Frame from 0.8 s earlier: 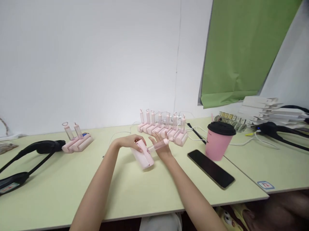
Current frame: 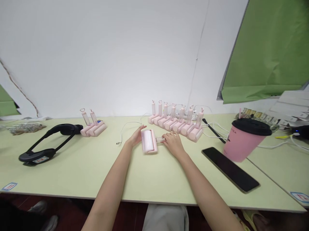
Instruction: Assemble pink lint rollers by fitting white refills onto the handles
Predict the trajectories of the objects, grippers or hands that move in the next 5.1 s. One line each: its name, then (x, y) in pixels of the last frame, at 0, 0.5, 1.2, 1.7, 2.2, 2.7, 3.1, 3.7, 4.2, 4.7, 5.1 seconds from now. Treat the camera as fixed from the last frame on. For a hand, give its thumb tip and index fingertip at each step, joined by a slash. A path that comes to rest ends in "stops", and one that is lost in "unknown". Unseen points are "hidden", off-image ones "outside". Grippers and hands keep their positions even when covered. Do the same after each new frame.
pink lint roller head frame: (154, 141) (162, 133) (157, 139) (157, 140) (157, 138) hidden hidden hidden (157, 135) hidden hidden
pink lint roller handle with heart loop: (160, 140) (168, 135) (163, 138) (164, 141) (164, 138) (159, 135) (158, 144) (162, 143) (161, 143) (160, 142) (182, 140)
translucent pink roller cover: (147, 141) (140, 129) (129, 136) stops
white lint refill roll: (148, 141) (156, 133) (152, 137) (151, 138) (153, 132) (153, 134) (148, 132) (145, 133) (145, 133) (148, 133) (152, 136)
left hand: (145, 126)/(149, 127) (143, 127)/(135, 127) (160, 133)/(155, 128) (160, 136)/(156, 130) (162, 133)/(157, 125) (153, 134)/(151, 126) (151, 131)/(150, 124) (160, 144)/(159, 144) (158, 139)/(154, 139) (152, 137)/(149, 129) (153, 140)/(154, 133)
right hand: (163, 141)/(162, 139) (170, 135)/(170, 133) (167, 138)/(167, 137) (167, 142)/(167, 144) (168, 139)/(167, 141) (164, 136)/(161, 134) (167, 139)/(163, 138) (166, 142)/(166, 144) (174, 135)/(177, 138) (166, 143)/(164, 140) (165, 136)/(165, 129)

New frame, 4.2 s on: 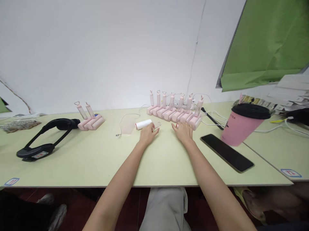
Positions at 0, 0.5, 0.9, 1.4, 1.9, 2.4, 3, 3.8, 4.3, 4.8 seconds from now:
pink lint roller head frame: (157, 125) hidden hidden hidden hidden hidden hidden (159, 123) (156, 119) (156, 119)
pink lint roller handle with heart loop: (161, 132) (160, 131) (183, 128) stops
white lint refill roll: (144, 124) (147, 123) (152, 127) (159, 125) (158, 127) (158, 128) (160, 129) stops
round pink end cap: (136, 126) hidden hidden hidden hidden hidden hidden hidden (149, 131) (146, 130)
left hand: (157, 129)/(154, 130) (151, 127)/(148, 120) (153, 130)/(153, 123) (161, 131)/(158, 121) (161, 130)/(158, 124) (162, 130)/(161, 124) (164, 131)/(163, 127) (166, 135)/(165, 125) (153, 136)/(152, 127) (151, 133)/(147, 128)
right hand: (173, 125)/(176, 127) (165, 132)/(164, 130) (164, 125)/(164, 119) (164, 122)/(163, 121) (159, 128)/(159, 121) (162, 126)/(159, 121) (165, 127)/(161, 122) (173, 126)/(169, 122) (164, 135)/(163, 127) (165, 134)/(166, 126)

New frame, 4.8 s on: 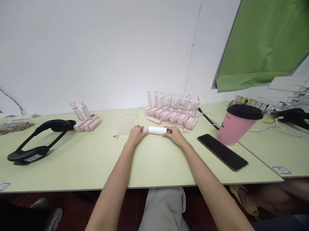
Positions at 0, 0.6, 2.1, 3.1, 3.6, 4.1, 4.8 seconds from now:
white lint refill roll: (157, 130) (159, 130) (157, 128) (164, 124) (170, 123) (172, 120) (167, 123)
round pink end cap: (144, 130) hidden (142, 133) (142, 133) (145, 127) (150, 119) (166, 121)
left hand: (149, 134)/(145, 129) (154, 133)/(156, 127) (163, 131)/(166, 124) (164, 129)/(163, 119) (149, 129)/(152, 118) (155, 122)/(156, 116) (167, 126)/(167, 119)
right hand: (163, 134)/(163, 127) (162, 134)/(165, 130) (169, 131)/(170, 127) (165, 126)/(165, 119) (175, 119)/(178, 120) (175, 121)/(172, 123) (171, 123)/(169, 126)

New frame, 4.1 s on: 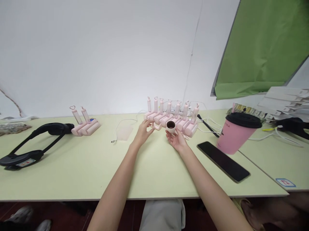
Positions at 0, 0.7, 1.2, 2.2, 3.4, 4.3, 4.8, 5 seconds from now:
pink lint roller handle with heart loop: (185, 137) (185, 137) (185, 137) (185, 137) (160, 139) (162, 139) (165, 141) (164, 141)
white lint refill roll: (171, 126) (166, 129) (166, 129) (156, 133) (142, 128) stops
round pink end cap: (149, 124) (165, 128) (165, 127) hidden hidden hidden hidden hidden
left hand: (154, 128)/(155, 122) (166, 133)/(166, 125) (162, 131)/(168, 125) (151, 134)/(152, 129) (158, 141)/(156, 139) (161, 140)/(158, 138) (164, 145)/(160, 140) (160, 142)/(158, 142)
right hand: (174, 127)/(171, 130) (170, 129)/(168, 132) (169, 129)/(167, 132) (163, 137)/(161, 133) (165, 143)/(163, 138) (167, 139)/(168, 140) (169, 140)/(170, 141) (168, 141)/(169, 143)

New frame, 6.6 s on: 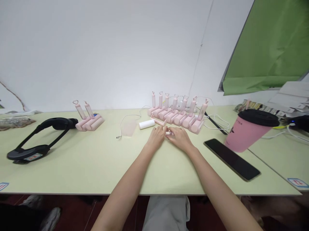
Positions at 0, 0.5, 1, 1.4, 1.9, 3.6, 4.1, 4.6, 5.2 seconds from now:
pink lint roller head frame: (159, 122) (159, 122) (159, 122) (159, 122) (161, 123) (170, 135) (172, 136) (168, 134) (172, 134)
pink lint roller handle with heart loop: (169, 133) (184, 130) (197, 136) stops
white lint refill roll: (147, 124) (147, 124) (167, 123) (176, 123) (174, 122) (171, 127) (170, 130) (168, 128) (169, 127)
left hand: (163, 133)/(167, 127) (145, 128)/(144, 122) (162, 127)/(154, 114) (170, 128)/(170, 118) (157, 122)/(158, 120) (163, 136)/(160, 129) (165, 140)/(163, 126) (162, 135)/(162, 126) (168, 139)/(164, 127)
right hand: (168, 135)/(168, 132) (184, 130)/(186, 124) (171, 126)/(175, 121) (181, 123)/(180, 125) (181, 121)/(182, 123) (179, 123)/(182, 125) (178, 123)/(181, 128) (174, 126)/(177, 128) (176, 124)/(179, 123)

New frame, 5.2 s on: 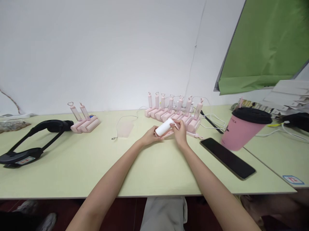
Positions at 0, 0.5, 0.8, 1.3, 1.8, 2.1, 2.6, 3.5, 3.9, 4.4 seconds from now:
pink lint roller head frame: (168, 134) (159, 139) (164, 144) (167, 144) (175, 148) (160, 135) (153, 131) (154, 132) (157, 135) (155, 131)
pink lint roller handle with heart loop: (193, 135) (193, 135) (193, 135) (193, 135) (193, 135) (195, 135) (161, 134) (160, 132) (163, 135) (160, 134)
white lint refill roll: (165, 127) (159, 127) (164, 130) (165, 131) (174, 135) (154, 129) (148, 130) (148, 130) (153, 131) (149, 129)
left hand: (164, 139)/(160, 127) (168, 136)/(160, 122) (171, 135)/(165, 125) (174, 137)/(165, 128) (180, 140)/(169, 127) (162, 127)/(155, 122) (152, 122)/(151, 126) (155, 123)/(152, 125) (159, 127)/(155, 126) (138, 119)/(139, 120)
right hand: (171, 123)/(174, 123) (164, 127)/(162, 123) (168, 125)/(166, 123) (169, 125)/(167, 125) (187, 121)/(177, 123) (179, 125)/(176, 124) (164, 135)/(163, 133) (162, 134)/(163, 130) (162, 136)/(166, 135) (158, 135)/(162, 134)

